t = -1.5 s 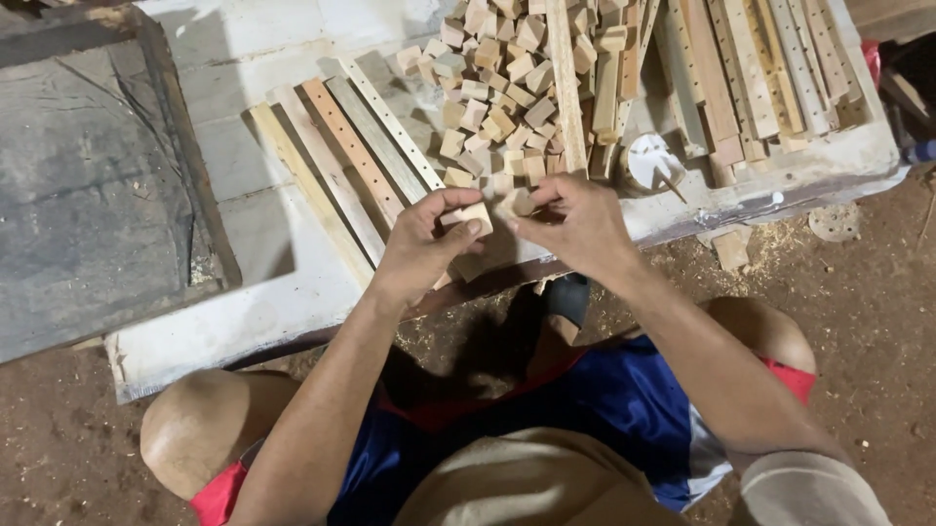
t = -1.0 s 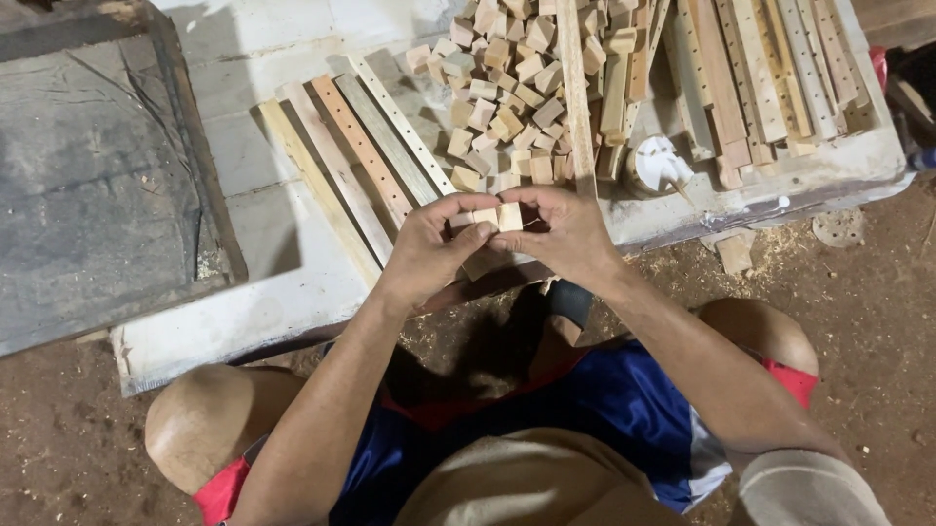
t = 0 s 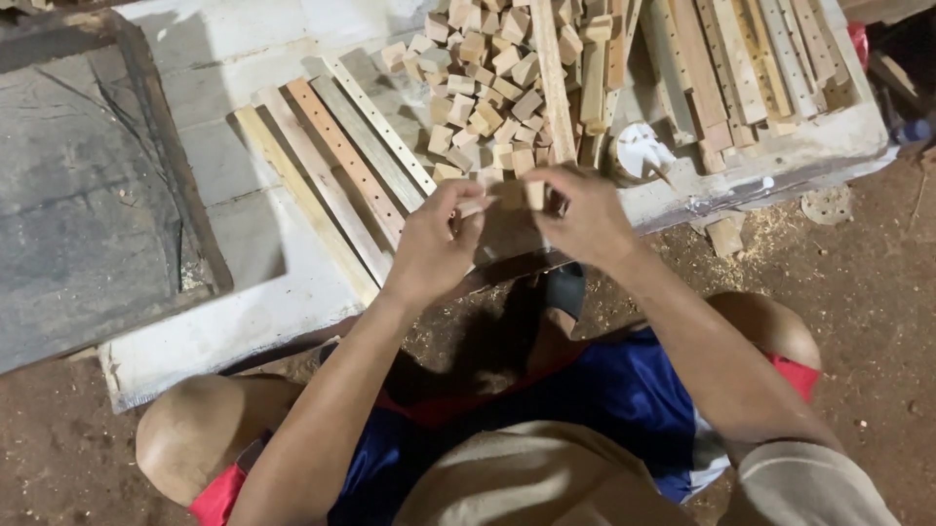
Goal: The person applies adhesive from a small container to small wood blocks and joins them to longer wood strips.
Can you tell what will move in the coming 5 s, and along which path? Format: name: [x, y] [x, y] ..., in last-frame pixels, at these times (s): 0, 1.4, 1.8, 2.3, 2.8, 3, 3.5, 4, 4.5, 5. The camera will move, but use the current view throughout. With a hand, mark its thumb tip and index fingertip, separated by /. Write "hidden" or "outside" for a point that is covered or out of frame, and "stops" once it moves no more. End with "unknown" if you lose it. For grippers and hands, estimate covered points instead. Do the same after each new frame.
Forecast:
small wood block: [469, 209] [484, 222] [503, 208] [507, 206] [504, 210] [506, 208] [517, 206] [522, 214] stops
small wood block: [535, 193] hidden [526, 220] [526, 220] [526, 220] [526, 220] hidden hidden hidden hidden
thin glue applicator stick: [663, 177] [663, 177] [659, 169] [656, 161] [659, 166] [666, 161] [660, 149] [544, 215] [541, 217] [547, 204]
left hand: [479, 224]/[483, 194] [477, 225]/[480, 206] [492, 214]/[493, 191] [502, 213]/[506, 185] [512, 232]/[503, 191] [510, 230]/[500, 197] [523, 234]/[513, 191] [532, 237]/[521, 193] stops
right hand: [538, 211]/[523, 178] [535, 242]/[503, 200] [662, 181]/[660, 163] [668, 174]/[660, 176] [664, 175]/[653, 172] [675, 172]/[666, 168] [674, 163]/[666, 168] [566, 225]/[557, 226] [565, 225]/[558, 227] [569, 211]/[557, 208]

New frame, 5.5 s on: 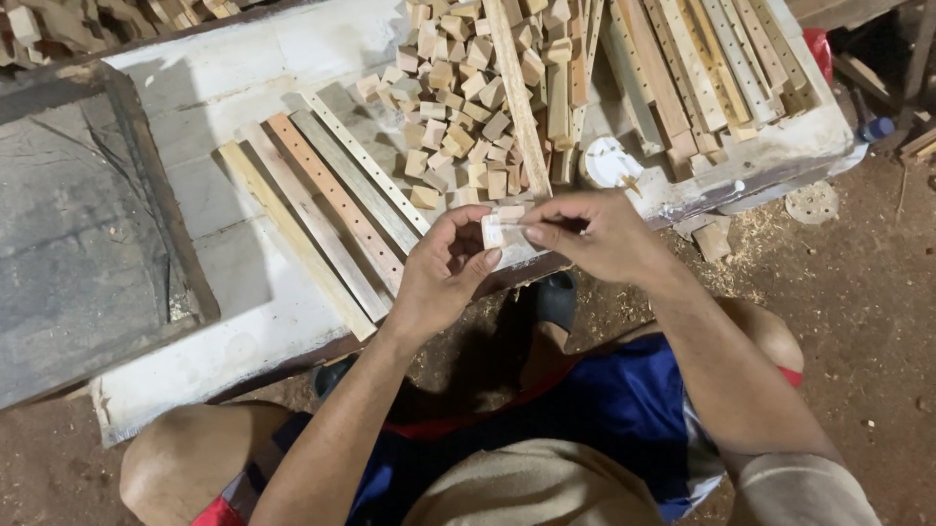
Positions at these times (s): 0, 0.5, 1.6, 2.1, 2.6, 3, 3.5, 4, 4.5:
small wood block: [491, 231] [477, 222] [474, 239] hidden hidden hidden hidden hidden hidden
thin glue applicator stick: [512, 225] [503, 215] [516, 194] [541, 191] [537, 194] [526, 217] [521, 232] stops
left hand: [496, 255]/[489, 214] [481, 250]/[475, 208] [453, 272]/[464, 230] [469, 266]/[484, 236] [462, 272]/[477, 253] [511, 241]/[499, 206] [500, 250]/[493, 210] stops
right hand: [528, 232]/[519, 232] [529, 224]/[520, 224] [534, 210]/[532, 209] [565, 214]/[560, 209] [564, 210]/[555, 213] [549, 224]/[544, 230] [540, 238]/[536, 241] [541, 245]/[535, 246] [535, 242]/[529, 244]

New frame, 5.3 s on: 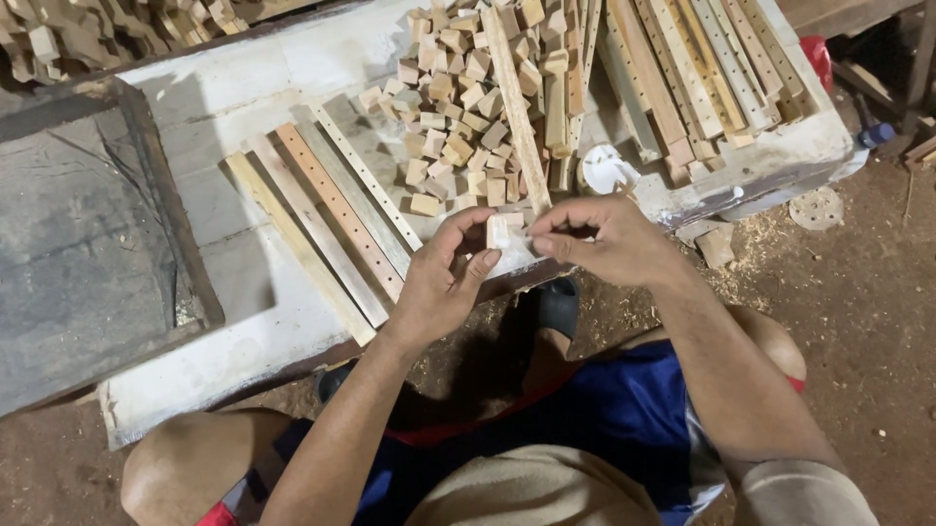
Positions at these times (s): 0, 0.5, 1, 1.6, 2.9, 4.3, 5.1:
small wood block: [497, 232] [490, 230] [497, 234] [439, 229] [538, 265] [476, 297] [425, 290]
thin glue applicator stick: [521, 235] [665, 149] hidden hidden hidden hidden hidden
long yellowish wood strip: [300, 248] [300, 248] [300, 248] [285, 247] [487, 314] [467, 312] [418, 319]
left hand: [496, 252]/[493, 212] [489, 249]/[482, 212] [495, 254]/[490, 220] [348, 258]/[318, 242] [488, 298]/[474, 264] [490, 313]/[481, 273] [430, 309]/[408, 244]
right hand: [535, 243]/[527, 243] [679, 177]/[673, 164] [569, 201]/[575, 234] [444, 223]/[447, 244] [535, 276]/[540, 271] [486, 302]/[497, 302] [429, 298]/[443, 288]

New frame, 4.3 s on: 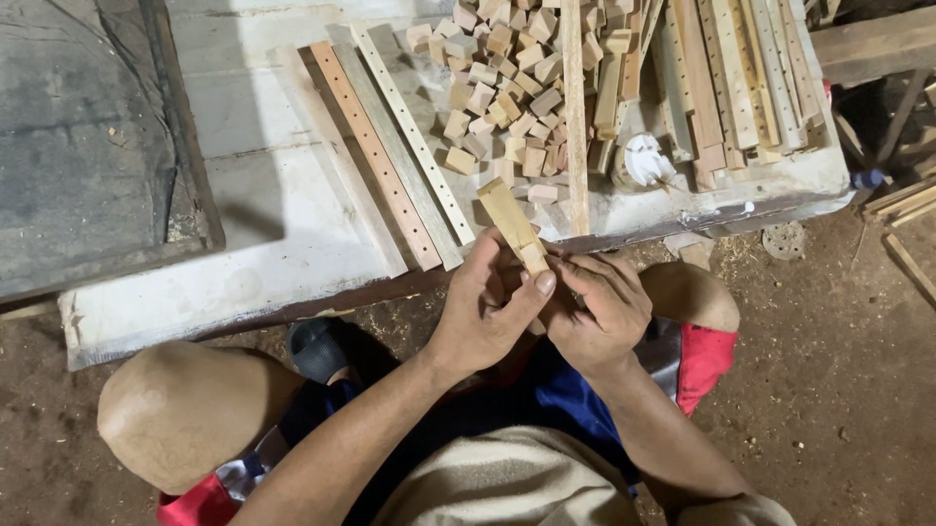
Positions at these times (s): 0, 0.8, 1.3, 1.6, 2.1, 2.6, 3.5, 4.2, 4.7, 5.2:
small wood block: [532, 257] [487, 241] [435, 264] [415, 269] [420, 266] [407, 242] [420, 247] stops
long yellowish wood strip: [538, 267] [490, 269] [418, 290] [401, 295] [411, 292] [421, 302] [427, 291] stops
left hand: [550, 275]/[541, 234] [500, 258]/[477, 189] [444, 288]/[423, 205] [427, 283]/[416, 219] [437, 281]/[424, 222] [427, 260]/[427, 220] [436, 264]/[421, 215] [434, 254]/[422, 212] [439, 262]/[426, 217] [437, 259]/[427, 221]
right hand: [542, 264]/[551, 266] [486, 250]/[501, 242] [439, 271]/[458, 264] [424, 278]/[438, 272] [431, 277]/[440, 272] [429, 271]/[433, 254] [435, 265]/[441, 266] [439, 262]/[452, 272] [443, 262]/[454, 275] [435, 269]/[448, 276]

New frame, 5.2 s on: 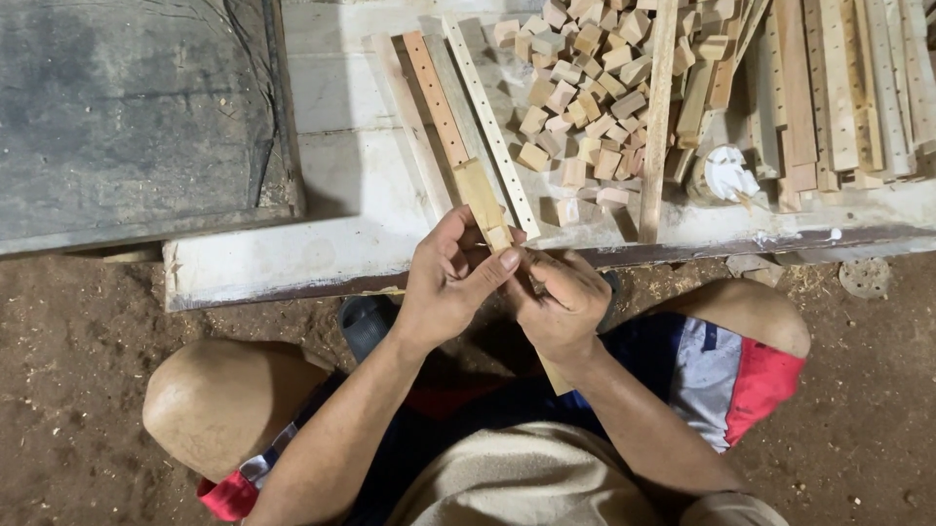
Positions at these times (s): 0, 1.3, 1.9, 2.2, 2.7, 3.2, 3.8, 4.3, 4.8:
small wood block: [567, 210] [567, 210] [572, 222] [589, 231] [591, 270] [577, 284] [557, 283] [557, 283] [564, 277]
small wood block: [499, 238] [514, 291] [552, 327] [594, 354] [610, 387] [609, 391] hidden hidden [608, 381]
long yellowish wood strip: [513, 276] [489, 217] [519, 248] [555, 275] [580, 309] [576, 313] stops
left hand: [516, 247]/[509, 210] [504, 250]/[487, 209] [521, 244]/[514, 224] [561, 281]/[547, 242] [584, 316]/[580, 272] [573, 306]/[568, 264] [569, 297]/[555, 265] [565, 300]/[554, 270] [587, 308]/[557, 251]
right hand: [504, 259]/[517, 267] [617, 228]/[612, 193] [559, 249]/[592, 212] [579, 258]/[621, 221] [585, 292]/[592, 254] [574, 295]/[597, 284] [568, 291]/[580, 287] [569, 290]/[579, 300] [565, 293]/[578, 287]

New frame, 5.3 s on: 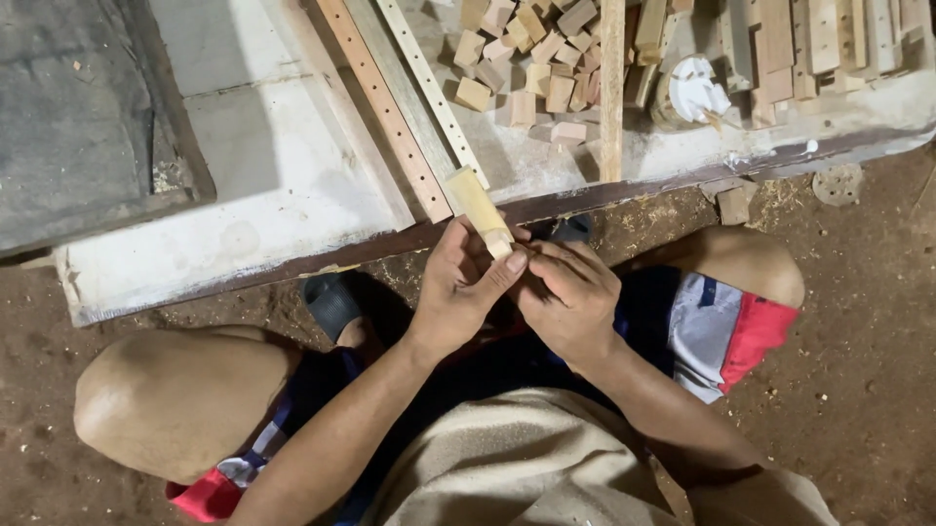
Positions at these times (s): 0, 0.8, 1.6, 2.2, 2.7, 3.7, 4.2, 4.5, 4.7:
small wood block: [499, 245] [495, 242] [495, 233] [492, 234] [476, 217] [302, 255] [108, 187] outside outside
small wood block: hidden hidden hidden hidden [538, 327] [407, 408] [256, 376] outside outside
long yellowish wood strip: [513, 270] [511, 271] [516, 268] [511, 269] [506, 268] [359, 323] [203, 281] outside outside
left hand: [518, 256]/[501, 213] [517, 251]/[499, 211] [517, 244]/[507, 207] [514, 244]/[504, 212] [496, 224]/[483, 205] [303, 281]/[300, 242] [161, 315]/[170, 276] outside outside
right hand: [517, 252]/[520, 267] [512, 246]/[521, 275] [507, 242]/[515, 257] [509, 246]/[519, 266] [491, 263]/[514, 230] [369, 324]/[392, 321] [209, 265]/[232, 262] outside outside

